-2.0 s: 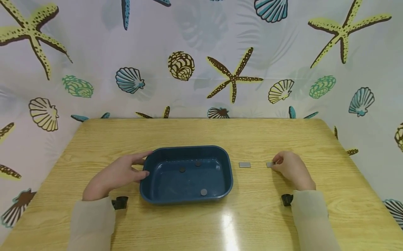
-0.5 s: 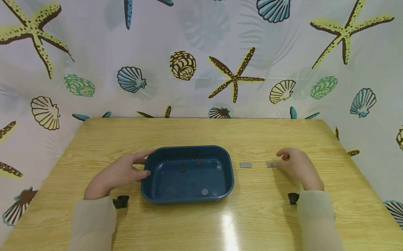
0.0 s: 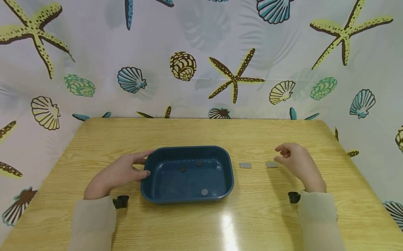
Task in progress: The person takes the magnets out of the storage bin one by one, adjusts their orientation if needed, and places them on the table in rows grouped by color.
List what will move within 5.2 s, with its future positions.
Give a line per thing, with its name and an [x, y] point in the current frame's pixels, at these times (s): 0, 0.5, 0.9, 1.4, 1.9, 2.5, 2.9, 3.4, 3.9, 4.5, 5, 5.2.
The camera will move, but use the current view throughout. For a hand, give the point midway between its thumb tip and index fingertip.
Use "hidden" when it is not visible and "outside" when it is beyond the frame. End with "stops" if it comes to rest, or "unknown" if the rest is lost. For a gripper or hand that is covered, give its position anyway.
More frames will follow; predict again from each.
dark round magnet: [205, 192] [205, 192] [205, 192] [205, 192] [205, 192] [205, 192] [205, 192] [205, 192] hidden hidden [201, 188] [198, 185]
right hand: [256, 151] [248, 151] [240, 151] [225, 155] [206, 166] [195, 176] [192, 178] [193, 182] [189, 181] [189, 183] [189, 182] [189, 179]

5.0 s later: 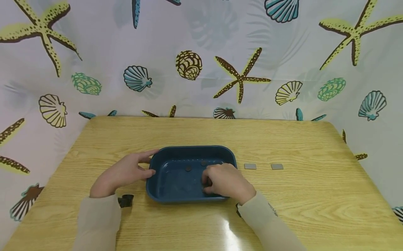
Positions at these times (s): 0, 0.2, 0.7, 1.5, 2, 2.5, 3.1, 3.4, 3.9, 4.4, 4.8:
dark round magnet: [205, 188] [203, 185] [209, 175] [232, 166] [247, 162] [251, 171] [249, 178] stops
right hand: [194, 182] [193, 179] [199, 172] [220, 164] [233, 160] [236, 168] [234, 174] [234, 175] [238, 168] [233, 165] [228, 162]

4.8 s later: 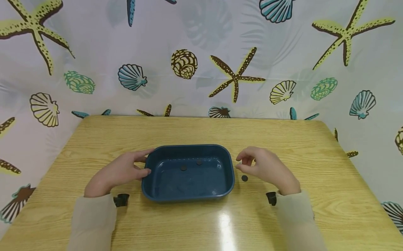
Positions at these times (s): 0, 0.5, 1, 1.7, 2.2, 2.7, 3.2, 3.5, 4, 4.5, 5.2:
dark round magnet: [199, 162] [199, 162] [199, 162] [199, 162] [199, 162] hidden hidden hidden hidden [201, 171] [212, 167]
right hand: [223, 161] [214, 160] [201, 162] [194, 163] [189, 164] [188, 165] [190, 168] [192, 169] [191, 170] [191, 167] [199, 164]

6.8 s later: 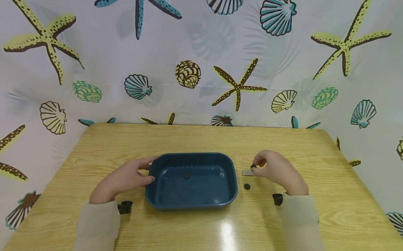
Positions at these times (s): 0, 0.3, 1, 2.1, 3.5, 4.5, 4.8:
dark round magnet: [253, 167] [259, 169] [265, 183] [265, 187] stops
right hand: [237, 164] [242, 167] [248, 179] [251, 163] [227, 160] [197, 168] [191, 166]

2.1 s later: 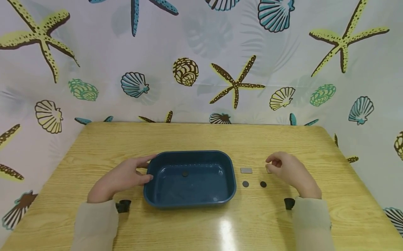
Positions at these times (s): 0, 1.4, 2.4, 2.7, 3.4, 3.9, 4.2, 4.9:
right hand: [249, 161] [225, 158] [195, 166] [189, 165] [177, 170] [172, 177] [174, 178] [183, 175]

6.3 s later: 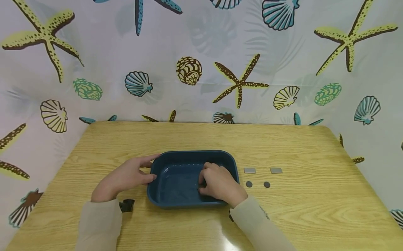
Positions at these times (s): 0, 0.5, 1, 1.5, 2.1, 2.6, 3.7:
dark round magnet: hidden [202, 182] [206, 178] [220, 172] [254, 170] [280, 172] [284, 184]
right hand: [190, 181] [191, 177] [195, 173] [209, 169] [239, 167] [261, 169] [266, 180]

